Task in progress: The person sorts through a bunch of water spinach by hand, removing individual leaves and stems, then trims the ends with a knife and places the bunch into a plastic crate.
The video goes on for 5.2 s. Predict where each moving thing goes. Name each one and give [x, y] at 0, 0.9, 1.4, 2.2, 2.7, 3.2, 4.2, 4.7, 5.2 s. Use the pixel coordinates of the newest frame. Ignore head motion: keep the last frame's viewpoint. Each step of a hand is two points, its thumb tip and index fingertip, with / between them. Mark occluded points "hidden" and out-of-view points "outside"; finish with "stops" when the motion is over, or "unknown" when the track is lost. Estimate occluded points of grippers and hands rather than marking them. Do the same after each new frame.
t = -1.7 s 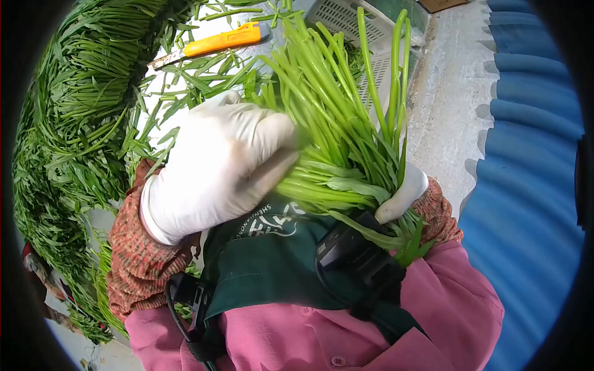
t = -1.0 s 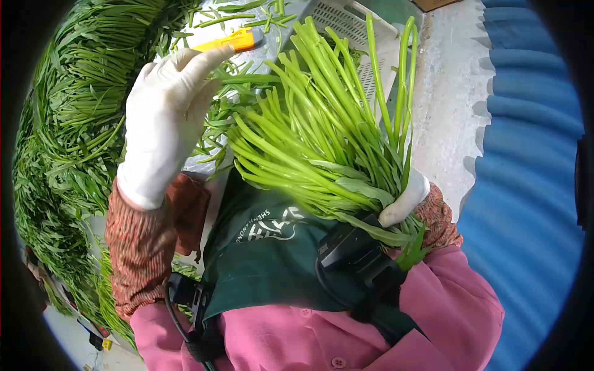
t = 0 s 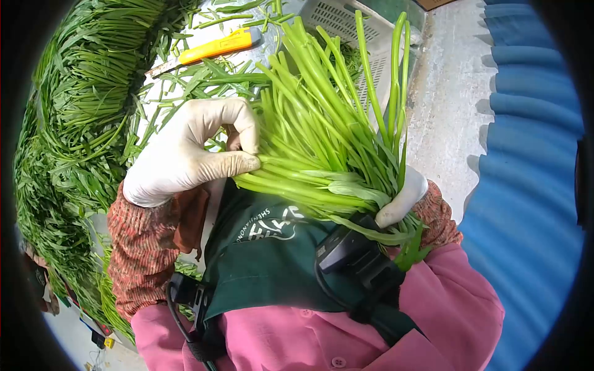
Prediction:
bunch of water spinach: [342, 156] [334, 156] [333, 156] [331, 156] [334, 159] [334, 159] [331, 158] [336, 164] [331, 167]
left hand: [260, 168]/[240, 155] [259, 133]/[251, 129] [264, 145]/[240, 145] [270, 169]/[266, 142] [278, 129]/[265, 124] [247, 156]/[255, 106] [223, 147]/[236, 135] [245, 133]/[287, 86] [249, 171]/[248, 153]
right hand: [379, 228]/[328, 173] [373, 226]/[319, 170] [374, 226]/[319, 175] [369, 223]/[315, 175] [372, 226]/[315, 173] [375, 223]/[316, 174] [368, 227]/[312, 176] [365, 231]/[302, 180] [369, 236]/[302, 182]

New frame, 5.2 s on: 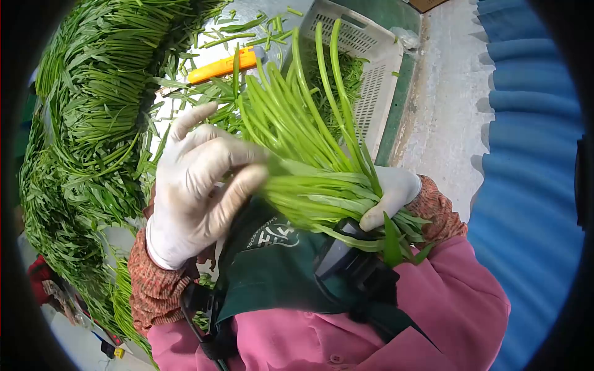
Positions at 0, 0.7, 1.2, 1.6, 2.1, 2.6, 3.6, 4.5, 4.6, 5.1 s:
bunch of water spinach: [329, 174] [331, 180] [332, 182] [334, 189] [330, 193] [330, 198] [327, 178] [344, 147] [354, 132] [253, 141]
left hand: [255, 181]/[253, 164] [260, 168]/[273, 156] [260, 168]/[263, 157] [298, 179]/[277, 178] [292, 183]/[283, 176] [264, 161]/[274, 155] [294, 135]/[283, 109] [151, 79]/[151, 93] [215, 151]/[217, 170] [231, 158]/[253, 88]
right hand: [366, 235]/[304, 190] [365, 236]/[306, 198] [366, 236]/[302, 192] [364, 242]/[304, 196] [357, 244]/[300, 212] [352, 246]/[291, 210] [356, 218]/[305, 166] [377, 192]/[328, 144] [375, 171]/[335, 129] [281, 172]/[277, 124]

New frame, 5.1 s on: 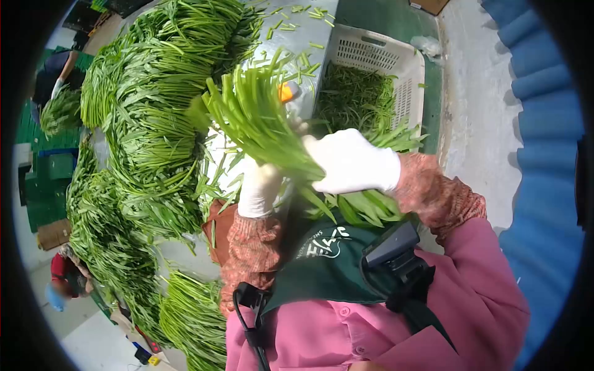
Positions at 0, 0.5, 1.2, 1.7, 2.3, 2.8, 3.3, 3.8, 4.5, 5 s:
bunch of water spinach: [292, 156] [288, 172] [295, 176] [303, 177] [308, 176] [310, 181] [302, 180] [303, 176] [290, 168] [273, 160]
left hand: [272, 166]/[287, 115] [261, 145]/[269, 110] [280, 149]/[289, 118] [280, 164]/[295, 123] [295, 156]/[310, 133] [287, 163]/[302, 128] [296, 157]/[300, 134] [298, 155]/[307, 144] [278, 161]/[284, 127] [277, 124]/[282, 91]
right hand: [319, 180]/[312, 142] [309, 139]/[308, 101] [305, 59]/[320, 60] [282, 138]/[279, 118] [283, 119]/[285, 118] [296, 147]/[314, 129] [301, 139]/[311, 136] [333, 54]/[316, 29] [286, 104]/[283, 108] [300, 168]/[325, 148]

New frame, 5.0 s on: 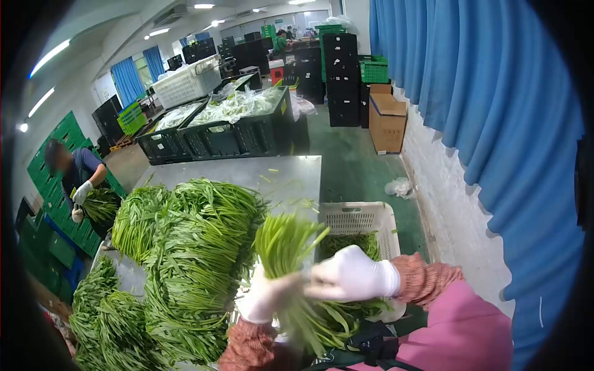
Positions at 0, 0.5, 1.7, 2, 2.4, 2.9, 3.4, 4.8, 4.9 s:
bunch of water spinach: [299, 292] [264, 258] [242, 310] [362, 265] [358, 228] [264, 267] [277, 319] [270, 312] [269, 314]
left hand: [300, 275]/[299, 261] [311, 260]/[313, 245] [227, 353]/[223, 346] [264, 350]/[260, 344] [277, 344]/[273, 336] [306, 308]/[295, 289] [292, 340]/[291, 326] [285, 328]/[282, 316] [291, 329]/[290, 319]
right hand: [313, 293]/[323, 284] [328, 267]/[311, 221] [289, 289]/[279, 284] [398, 243]/[388, 236] [397, 244]/[392, 231] [295, 301]/[301, 285] [304, 323]/[294, 315] [302, 306]/[300, 302] [290, 323]/[285, 316]

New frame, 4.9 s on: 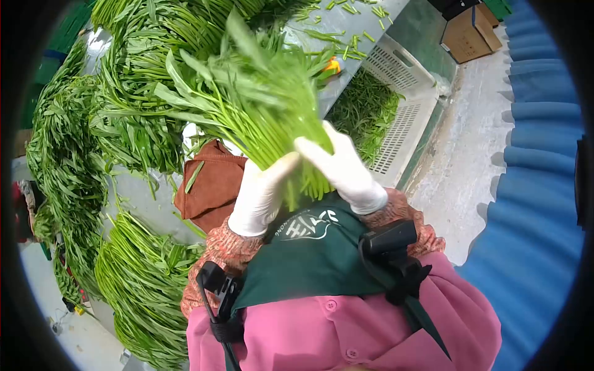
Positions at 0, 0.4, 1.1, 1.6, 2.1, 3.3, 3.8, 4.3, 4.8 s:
bunch of water spinach: [269, 113] [267, 130] [263, 130] [251, 125] [253, 122] [454, 89] [500, 109] [159, 253] [133, 352]
left hand: [294, 156]/[296, 136] [295, 170]/[293, 145] [292, 164]/[290, 139] [292, 160]/[296, 142] [307, 175]/[301, 144] [329, 179]/[318, 140] [311, 155]/[295, 120] [359, 168]/[255, 3] [193, 188]/[163, 152]
right hand: [298, 145]/[292, 127] [296, 154]/[295, 151] [294, 145]/[289, 131] [375, 98]/[372, 104] [285, 181]/[295, 139] [444, 132]/[432, 110] [496, 105]/[492, 71] [352, 120]/[307, 63] unknown

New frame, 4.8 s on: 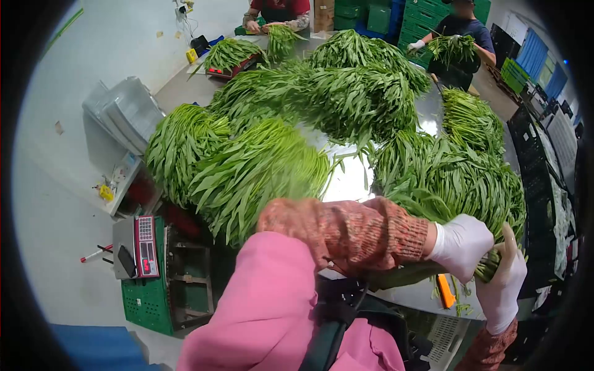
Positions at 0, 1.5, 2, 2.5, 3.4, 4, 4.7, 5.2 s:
bunch of water spinach: [422, 250] [199, 118] [197, 134] [194, 140] [194, 140] [194, 140] hidden hidden
left hand: [458, 273]/[462, 257] [205, 113]/[198, 103] [215, 137]/[209, 126] [218, 157]/[224, 148] [404, 219]/[410, 206] [442, 207]/[440, 204] [444, 191]/[444, 190] [455, 172]/[451, 170]
right hand: [480, 265]/[506, 225] [439, 259]/[442, 241] [437, 266]/[441, 251] [430, 261]/[434, 246] [389, 248]/[398, 230] [439, 217]/[456, 211] [435, 207]/[444, 199] [443, 213]/[451, 206]

